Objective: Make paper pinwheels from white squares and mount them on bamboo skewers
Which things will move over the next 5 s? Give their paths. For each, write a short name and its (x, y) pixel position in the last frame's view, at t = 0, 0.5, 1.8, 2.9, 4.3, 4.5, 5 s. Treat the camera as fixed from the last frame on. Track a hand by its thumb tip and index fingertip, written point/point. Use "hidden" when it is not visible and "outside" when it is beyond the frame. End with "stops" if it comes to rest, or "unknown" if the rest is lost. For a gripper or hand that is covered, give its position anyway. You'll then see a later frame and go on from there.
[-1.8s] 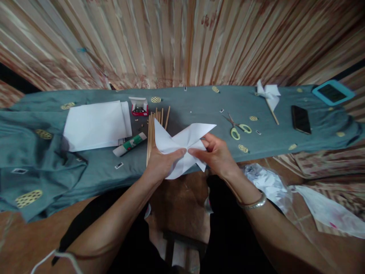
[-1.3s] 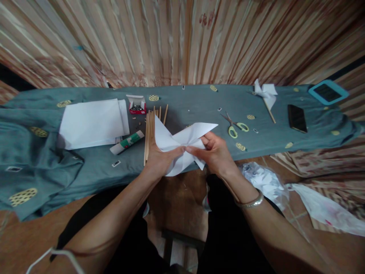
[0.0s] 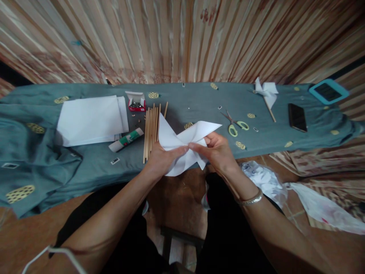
white paper pinwheel: (188, 145) (187, 145) (189, 146) (182, 140) (35, 96) (34, 97) (34, 102)
left hand: (190, 148)/(182, 143) (191, 147)/(185, 146) (194, 148)/(185, 143) (184, 141)/(176, 134) (39, 97)/(18, 87) (35, 100)/(18, 91) (35, 102)/(23, 93)
right hand: (188, 146)/(191, 137) (186, 146)/(191, 138) (189, 145)/(192, 138) (196, 134)/(196, 128) (148, 125)/(142, 126) (140, 123)/(134, 124) (128, 118)/(130, 122)

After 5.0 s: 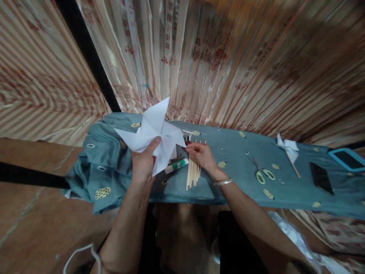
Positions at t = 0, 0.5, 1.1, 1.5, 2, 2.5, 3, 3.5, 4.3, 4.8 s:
white paper pinwheel: (158, 136) (191, 145) (230, 161) (245, 170) (247, 172) (246, 171) (246, 171) (244, 172) (241, 172) (237, 172)
small metal thumbtack: (186, 147) (222, 176) (244, 168) (249, 176) (252, 176) (250, 174) (250, 174) (248, 175) hidden hidden
left hand: (163, 138)/(152, 130) (194, 147)/(187, 143) (234, 162)/(221, 154) (250, 171)/(239, 165) (251, 173)/(241, 166) (250, 172)/(241, 167) (249, 172)/(240, 167) (245, 173)/(238, 171) (242, 174)/(236, 172) (238, 173)/(232, 170)
right hand: (186, 149)/(184, 151) (222, 176)/(217, 173) (246, 172)/(246, 170) (250, 178)/(252, 177) (252, 178)/(255, 176) (250, 177)/(253, 176) (252, 176)/(250, 176) (250, 177)/(249, 176) (245, 174)/(241, 173) (242, 174)/(242, 168)

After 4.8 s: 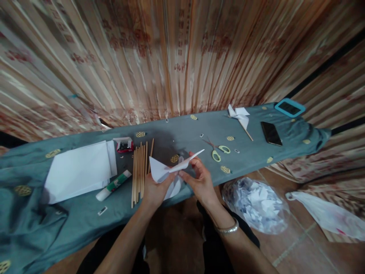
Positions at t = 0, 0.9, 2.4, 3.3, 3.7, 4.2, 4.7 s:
white paper pinwheel: (176, 170) (179, 177) stops
left hand: (176, 172)/(172, 170) (179, 180)/(175, 178) (178, 182)/(177, 179) (177, 180)/(175, 182) (177, 180)/(175, 176) (179, 181)/(175, 174) unknown
right hand: (179, 172)/(183, 163) (183, 181)/(188, 153) (181, 181)/(184, 166) (180, 180)/(184, 177) (181, 181)/(182, 172) stops

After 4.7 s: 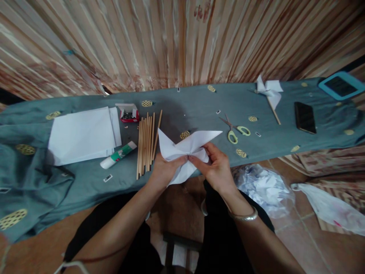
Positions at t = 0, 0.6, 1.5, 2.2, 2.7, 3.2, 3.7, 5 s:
white paper pinwheel: (186, 154) (182, 147) (178, 139) (183, 141) (187, 146) (187, 147) (188, 147) (182, 154)
small metal thumbtack: (188, 157) (184, 149) hidden (189, 148) (190, 150) (190, 150) hidden (186, 156)
right hand: (189, 158)/(192, 147) (190, 149)/(204, 126) (185, 148)/(177, 137) (193, 150)/(191, 151) (194, 152)/(193, 152) (194, 152)/(193, 153) (193, 152)/(193, 153) (189, 157)/(190, 157)

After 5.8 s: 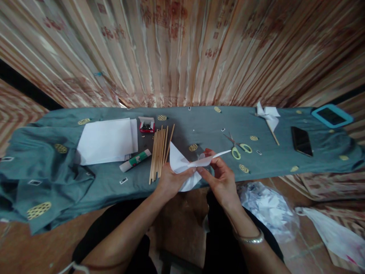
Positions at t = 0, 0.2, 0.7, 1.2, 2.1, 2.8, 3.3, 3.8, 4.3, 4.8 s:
white paper pinwheel: (193, 166) (194, 167) (196, 170) (198, 172) (192, 179) (193, 178) (195, 177) (191, 176) (192, 177) (191, 174)
small metal thumbtack: (196, 168) (196, 169) (199, 172) (200, 175) hidden hidden hidden hidden hidden hidden
left hand: (196, 168)/(191, 165) (196, 169)/(190, 165) (197, 172)/(189, 170) (199, 176)/(194, 169) (192, 180)/(190, 179) (194, 180)/(192, 178) (196, 180)/(192, 180) (192, 179)/(188, 179) (192, 179)/(188, 177) (193, 177)/(189, 173)
right hand: (198, 168)/(202, 162) (198, 168)/(205, 152) (200, 172)/(201, 169) (200, 176)/(201, 172) (195, 180)/(197, 177) (196, 179)/(197, 177) (196, 179)/(198, 178) (190, 177)/(194, 174) (192, 179)/(193, 175) unknown

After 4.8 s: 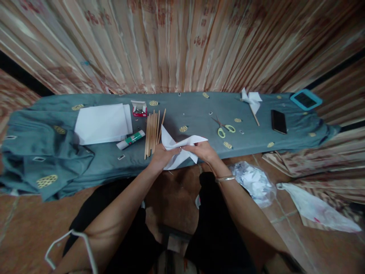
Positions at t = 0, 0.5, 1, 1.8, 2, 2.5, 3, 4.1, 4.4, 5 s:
white paper pinwheel: (180, 148) (182, 147) (185, 145) (183, 144) (184, 144) (182, 142) (181, 145) (186, 152) (187, 155) (193, 142)
left hand: (182, 150)/(179, 148) (183, 147)/(181, 143) (185, 146)/(184, 142) (186, 146)/(180, 144) (185, 145)/(180, 144) (186, 143)/(182, 143) (183, 146)/(179, 144) (184, 151)/(185, 151) (184, 151)/(187, 149) (169, 142)/(169, 135)

